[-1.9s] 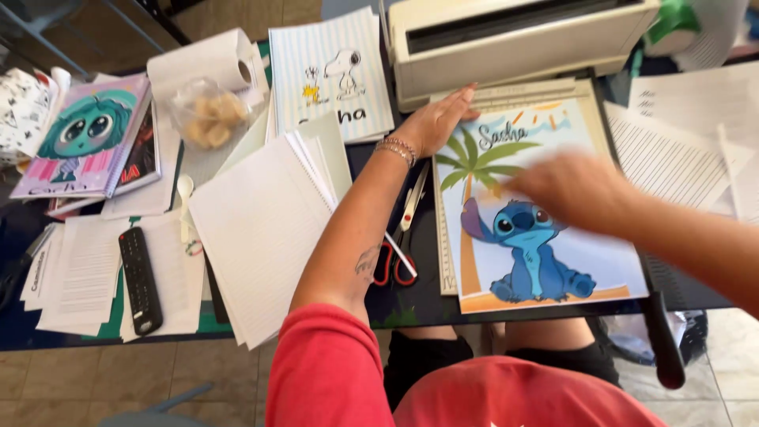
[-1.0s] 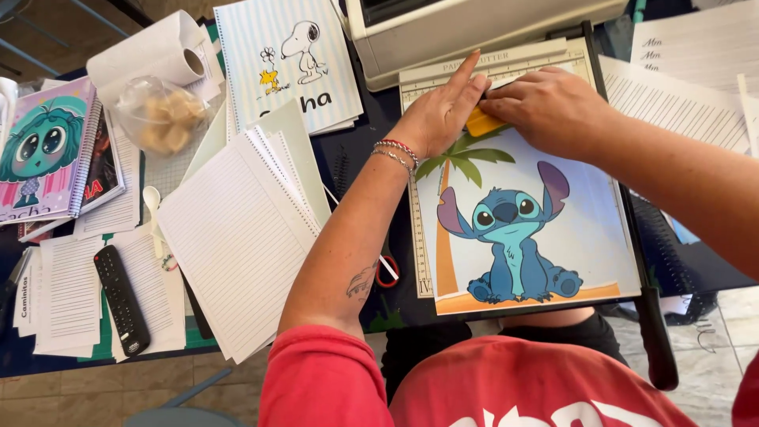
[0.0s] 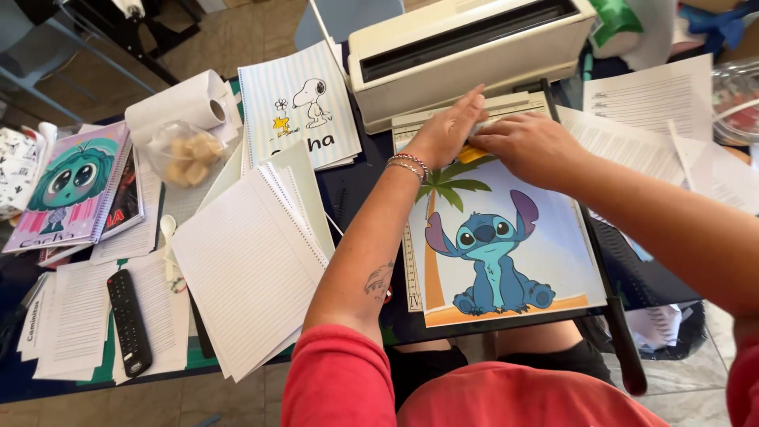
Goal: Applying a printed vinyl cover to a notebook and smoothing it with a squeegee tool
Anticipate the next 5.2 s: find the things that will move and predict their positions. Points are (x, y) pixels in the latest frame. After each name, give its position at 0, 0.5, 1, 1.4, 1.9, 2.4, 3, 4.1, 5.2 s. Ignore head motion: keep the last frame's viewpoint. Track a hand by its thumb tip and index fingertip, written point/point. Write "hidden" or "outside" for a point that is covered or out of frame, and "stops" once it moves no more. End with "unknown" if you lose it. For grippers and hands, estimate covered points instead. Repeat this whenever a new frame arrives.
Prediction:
Stitch-print notebook cover: (503, 221) (496, 220) (503, 220) (498, 222) (496, 220) (495, 217) (498, 220) (501, 209) (504, 196)
yellow squeegee with black edge: (473, 151) (507, 262) (504, 135) (506, 152) (543, 331) (520, 150) (530, 105) (421, 141) (441, 248)
left hand: (482, 103)/(482, 90) (482, 113)/(484, 98) (493, 94)/(496, 75) (507, 107)/(502, 86) (508, 134)/(511, 102) (518, 215)/(496, 170) (518, 243)/(488, 183) (529, 311)/(514, 251) (469, 156)/(449, 126)
right hand: (490, 147)/(477, 143) (533, 265)/(501, 245) (527, 141)/(503, 129) (527, 153)/(502, 138) (568, 329)/(534, 310) (555, 156)/(533, 144) (558, 110)/(549, 105) (445, 140)/(426, 133) (472, 250)/(439, 236)

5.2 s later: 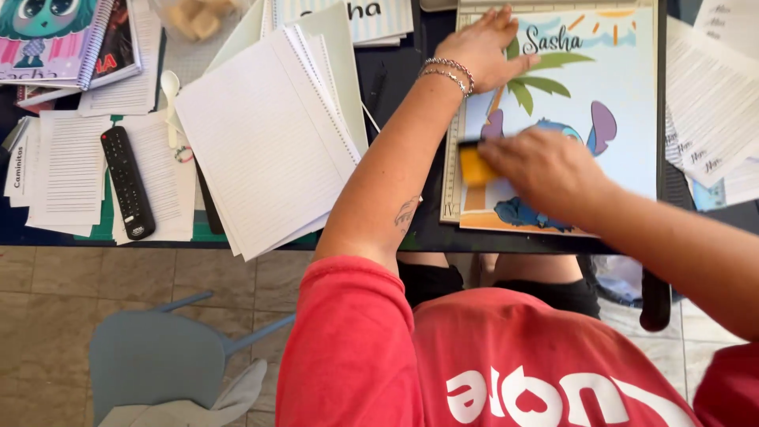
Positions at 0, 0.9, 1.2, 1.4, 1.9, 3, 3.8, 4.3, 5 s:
Stitch-print notebook cover: (557, 119) (550, 115) (548, 117) (546, 119) (547, 114) (538, 113) (540, 116) (538, 113) (544, 111)
yellow squeegee with black edge: (478, 163) (548, 78) (546, 197) (552, 275) (587, 98) (643, 201) (645, 202) (649, 201) (723, 199)
left hand: (535, 61)/(517, 20) (586, 22)/(574, 23) (576, 26)/(573, 15) (575, 46)/(574, 16) (600, 45)/(585, 52) (571, 227)/(585, 183) (574, 227)/(587, 184) (575, 227)/(590, 185) (573, 225)/(599, 205)
right hand: (511, 170)/(479, 149) (556, 76)/(544, 63) (579, 203)/(547, 177) (601, 258)/(557, 240) (610, 106)/(588, 87) (640, 203)/(649, 168) (643, 207)/(650, 168) (644, 207)/(651, 168) (714, 205)/(747, 173)

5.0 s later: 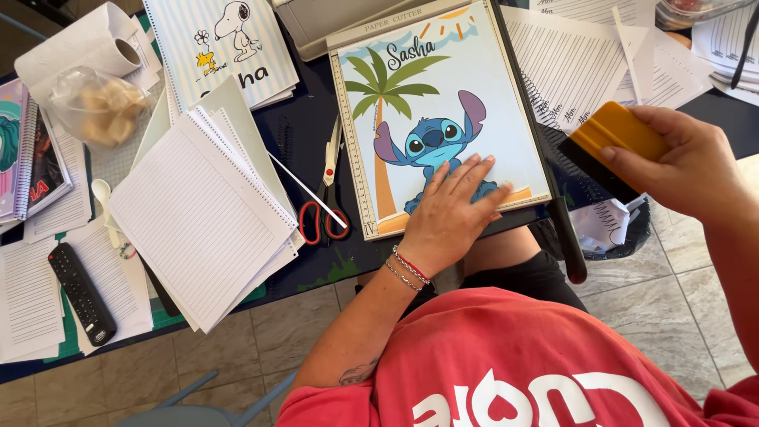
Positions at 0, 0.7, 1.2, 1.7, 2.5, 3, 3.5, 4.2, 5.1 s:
Stitch-print notebook cover: (433, 119) (443, 120) (447, 117) (450, 116) (428, 120) (422, 127) (440, 126) (413, 167) (441, 122)
yellow squeegee with black edge: (613, 147) (607, 175) (607, 180) (486, 116) (518, 238) (510, 226) (502, 213) (572, 108) (591, 133)
left hand: (495, 210)/(509, 186) (501, 208)/(501, 186) (501, 207)/(505, 180) (451, 211)/(428, 148) (434, 229)/(384, 162) (430, 224)/(378, 162) (436, 223)/(392, 155) (359, 256)/(362, 214) (315, 192)/(317, 199)
right hand: (607, 155)/(624, 119) (612, 179)/(631, 146) (612, 181)/(630, 148) (517, 111)/(502, 103) (549, 245)/(530, 234) (527, 240)/(511, 232) (529, 228)/(516, 206) (567, 137)/(586, 87) (602, 98)/(600, 77)

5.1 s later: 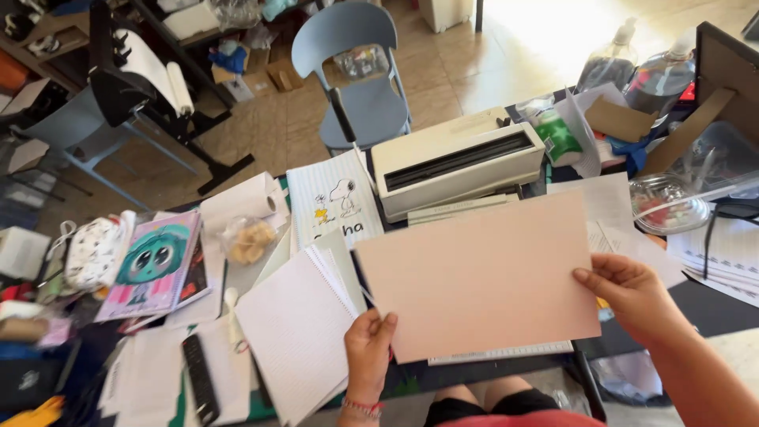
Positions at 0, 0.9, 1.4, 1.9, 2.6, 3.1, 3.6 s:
Stitch-print notebook cover: (477, 279) (632, 300) (721, 233) outside outside outside outside
left hand: (392, 316)/(392, 320) (524, 290)/(523, 275) (613, 236)/(611, 229) outside outside outside outside
right hand: (582, 275)/(580, 261) outside unknown

